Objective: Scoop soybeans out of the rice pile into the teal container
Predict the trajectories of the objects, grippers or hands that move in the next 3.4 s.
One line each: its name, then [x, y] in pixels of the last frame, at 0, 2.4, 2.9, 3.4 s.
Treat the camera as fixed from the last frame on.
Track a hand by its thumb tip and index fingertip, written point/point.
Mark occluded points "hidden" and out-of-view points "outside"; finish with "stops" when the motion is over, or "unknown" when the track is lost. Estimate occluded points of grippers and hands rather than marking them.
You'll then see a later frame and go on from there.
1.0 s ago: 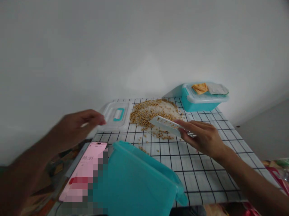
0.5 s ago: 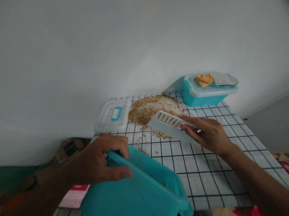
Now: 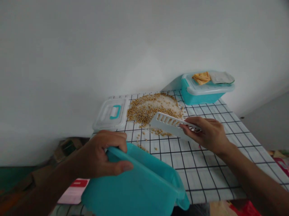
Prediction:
white slotted plastic scoop plate: [173, 125] [160, 141] stops
right hand: [185, 128]/[186, 123] [177, 150]/[167, 142] stops

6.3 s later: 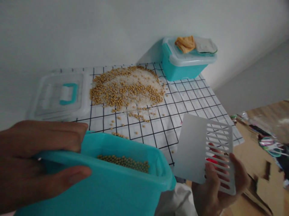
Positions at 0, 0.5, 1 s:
white slotted plastic scoop plate: [204, 151] [198, 159] [194, 148]
right hand: [212, 161]/[234, 156] [207, 175]/[220, 178] [188, 161]/[205, 163]

